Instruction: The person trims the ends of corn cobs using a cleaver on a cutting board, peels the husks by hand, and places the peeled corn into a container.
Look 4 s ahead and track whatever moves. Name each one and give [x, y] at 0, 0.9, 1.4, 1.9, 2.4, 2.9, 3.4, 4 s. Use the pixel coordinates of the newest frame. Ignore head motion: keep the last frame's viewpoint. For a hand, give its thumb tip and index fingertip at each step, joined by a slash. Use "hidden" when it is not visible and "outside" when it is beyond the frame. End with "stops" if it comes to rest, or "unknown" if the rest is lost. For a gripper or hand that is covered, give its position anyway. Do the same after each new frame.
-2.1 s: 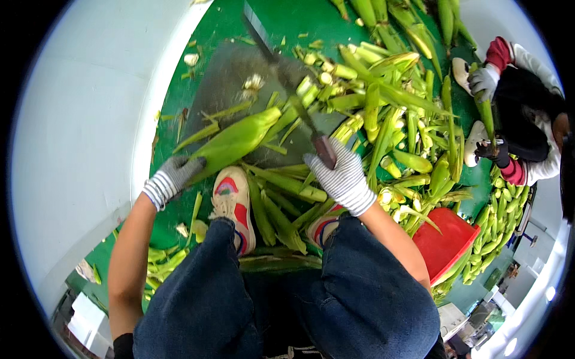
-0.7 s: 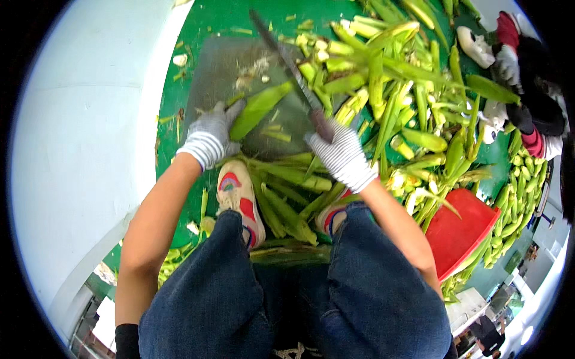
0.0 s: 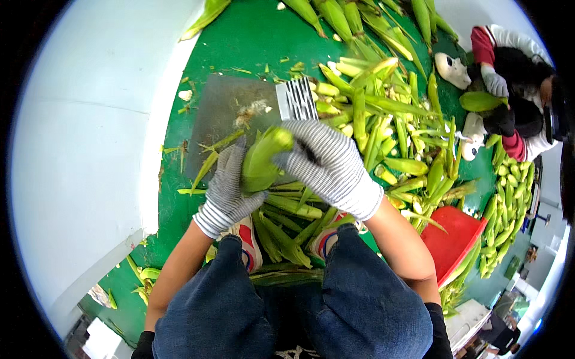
green ear of corn: [263, 160] [234, 185] [233, 191] [236, 186] [226, 189] [252, 188] [255, 189] [305, 186]
left hand: [257, 190]/[242, 142] [227, 207]/[215, 192] [212, 195]/[221, 199] [224, 193]/[232, 193] [230, 210]/[233, 201] [244, 212]/[250, 212] [267, 228]/[251, 210] [266, 182]/[270, 184]
right hand: [284, 165]/[282, 132] [237, 203]/[251, 193] [242, 201]/[257, 206] [255, 187]/[262, 196] [232, 207]/[238, 201] [285, 179]/[290, 186] [277, 203]/[285, 201] [338, 210]/[333, 187]

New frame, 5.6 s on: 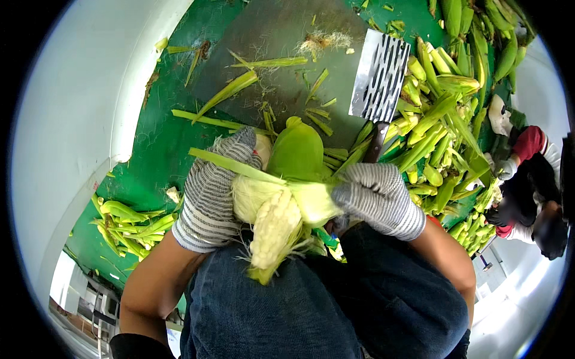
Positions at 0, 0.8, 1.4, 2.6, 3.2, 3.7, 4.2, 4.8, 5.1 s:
green ear of corn: [286, 188] [332, 158] [337, 163] [395, 197] [401, 223] [448, 276] [425, 259] [431, 274] [431, 274]
left hand: [273, 173]/[265, 148] [308, 147]/[301, 122] [316, 132]/[326, 106] [354, 234]/[358, 170] [347, 199]/[393, 155] [292, 95]/[295, 79] [245, 100]/[242, 87] [258, 120]/[246, 107] [360, 18]/[348, 1]
right hand: [332, 196]/[340, 201] [355, 203]/[355, 183] [376, 183]/[379, 172] [482, 156]/[476, 159] [382, 236]/[396, 216] [428, 291]/[425, 286] [401, 274]/[409, 275] [400, 227]/[409, 219] [336, 149]/[355, 137]

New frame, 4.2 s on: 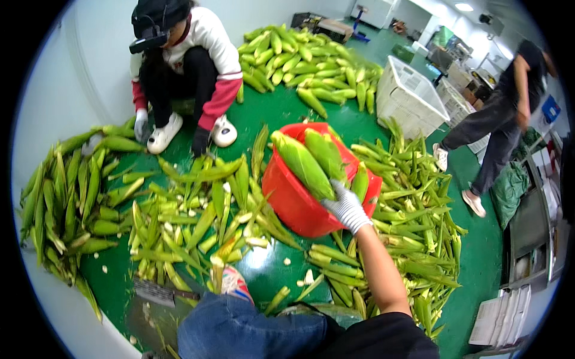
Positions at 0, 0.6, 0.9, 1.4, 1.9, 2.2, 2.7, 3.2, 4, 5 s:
cleaver with patterned blade: [159, 293] [159, 293] [157, 288] [169, 287] [163, 291] [149, 297] [157, 295] [151, 275] [135, 289] [156, 276]
green ear of corn: [94, 246] [94, 246] [94, 246] [93, 247] [138, 317] [153, 336] [153, 331] [170, 344] [174, 352] [167, 345]
left hand: [160, 351]/[158, 350] [167, 349]/[166, 350] [130, 297]/[127, 299] [107, 243]/[107, 250] [168, 347]/[160, 349] [172, 357]/outside [168, 352]/[160, 355] outside outside outside
right hand: [324, 202]/[332, 180] [224, 265]/[221, 252] [203, 298]/[196, 285] [222, 297]/[226, 292] [200, 299]/[205, 290] [179, 298]/[184, 291] [181, 294]/[186, 292] [181, 287]/[186, 281] [173, 305]/[167, 297] [185, 290]/[188, 286]

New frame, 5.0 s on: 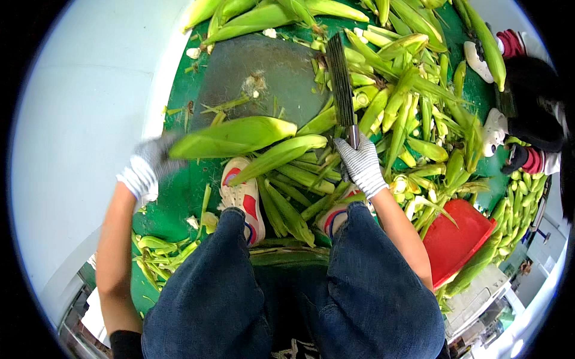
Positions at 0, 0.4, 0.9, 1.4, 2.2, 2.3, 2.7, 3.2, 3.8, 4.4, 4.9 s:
cleaver with patterned blade: [342, 86] [322, 81] [321, 83] [315, 108] [317, 99] [350, 100] [333, 77] stops
green ear of corn: [234, 137] [243, 114] [236, 114] [234, 83] [256, 117] [252, 118] [265, 124] [276, 124] [261, 126] [281, 102] [328, 90]
left hand: [182, 160]/[180, 138] [203, 149]/[198, 130] [196, 151]/[195, 132] [246, 111]/[212, 75] [232, 155]/[234, 109] [236, 158]/[226, 107] [289, 148]/[266, 90] [289, 145]/[280, 97] [259, 151]/[241, 111] [251, 102]/[250, 95] [316, 100]/[304, 88]
right hand: [338, 140]/[343, 142] [329, 146]/[341, 144] [321, 131]/[327, 133] [323, 161]/[333, 157] [331, 148]/[330, 146] [356, 142]/[357, 142] [282, 152]/[281, 123] [287, 137]/[287, 131] [277, 133]/[277, 145] [305, 101]/[300, 124] [331, 98]/[336, 106]

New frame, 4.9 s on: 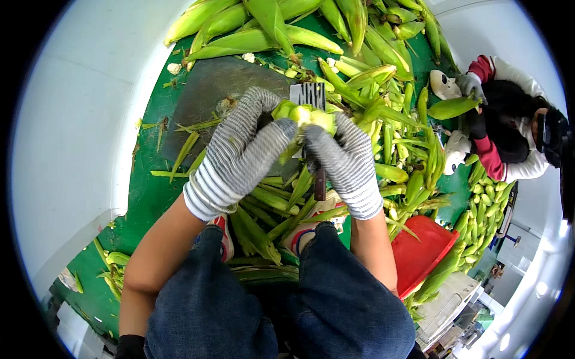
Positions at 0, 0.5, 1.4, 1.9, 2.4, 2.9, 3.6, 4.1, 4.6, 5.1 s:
cleaver with patterned blade: [309, 99] [309, 99] [309, 99] [309, 99] [309, 99] [325, 125] [302, 61] [302, 106] [294, 137] [309, 116]
green ear of corn: [304, 120] [217, 146] [413, 211] [448, 296] [448, 290] hidden hidden hidden hidden hidden
green ear of corn: hidden hidden [210, 15] [224, 2] [216, 68] [223, 128] [216, 110] [217, 111] [219, 171] [216, 115]
left hand: [294, 131]/[283, 118] [184, 102]/[196, 115] [244, 30]/[242, 36] [239, 14]/[239, 20] [194, 118]/[197, 119] [184, 165]/[184, 173] [179, 101]/[165, 126] [172, 120]/[169, 138] [147, 171]/[143, 176] [179, 128]/[165, 137]
right hand: [306, 129]/[309, 135] [238, 150]/[236, 163] [462, 223]/[452, 211] [445, 327]/[446, 323] [429, 309]/[438, 305] [308, 177]/[316, 173] [302, 130]/[314, 127] [300, 152]/[307, 147] [285, 165]/[297, 149] [301, 177]/[315, 174]

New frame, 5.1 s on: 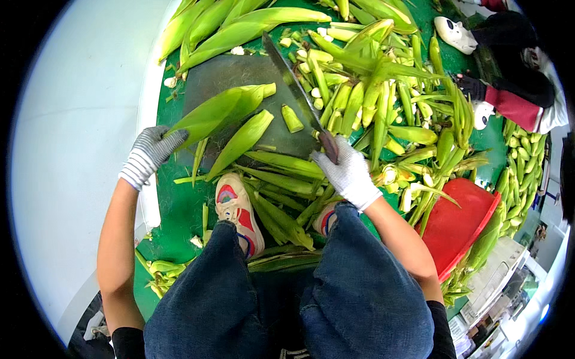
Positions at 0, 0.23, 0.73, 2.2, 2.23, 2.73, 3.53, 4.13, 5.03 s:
cleaver with patterned blade: [295, 90] [309, 64] [287, 81] [344, 109] [347, 110] [379, 100] [329, 110] [311, 131] [340, 85]
green ear of corn: [218, 112] [229, 118] [233, 122] [272, 91] [276, 91] [256, 111] [256, 111] [256, 111] [272, 88]
short corn stalk piece: [292, 118] [292, 118] [292, 118] [324, 160] [326, 161] [345, 145] [319, 173] [311, 199] hidden
left hand: [185, 133]/[176, 145] [202, 157]/[185, 138] [212, 164]/[196, 154] [281, 112]/[254, 77] [279, 113]/[256, 77] [322, 170]/[328, 164] [325, 176]/[328, 165] [321, 200]/[322, 182] [270, 127]/[255, 87]
right hand: [316, 156]/[333, 150] [304, 130]/[320, 121] [293, 133]/[304, 133] [356, 184]/[353, 184] [357, 185]/[353, 184] [363, 181]/[366, 183] [343, 204]/[347, 189] [348, 219]/[351, 197] [346, 157]/[354, 145]

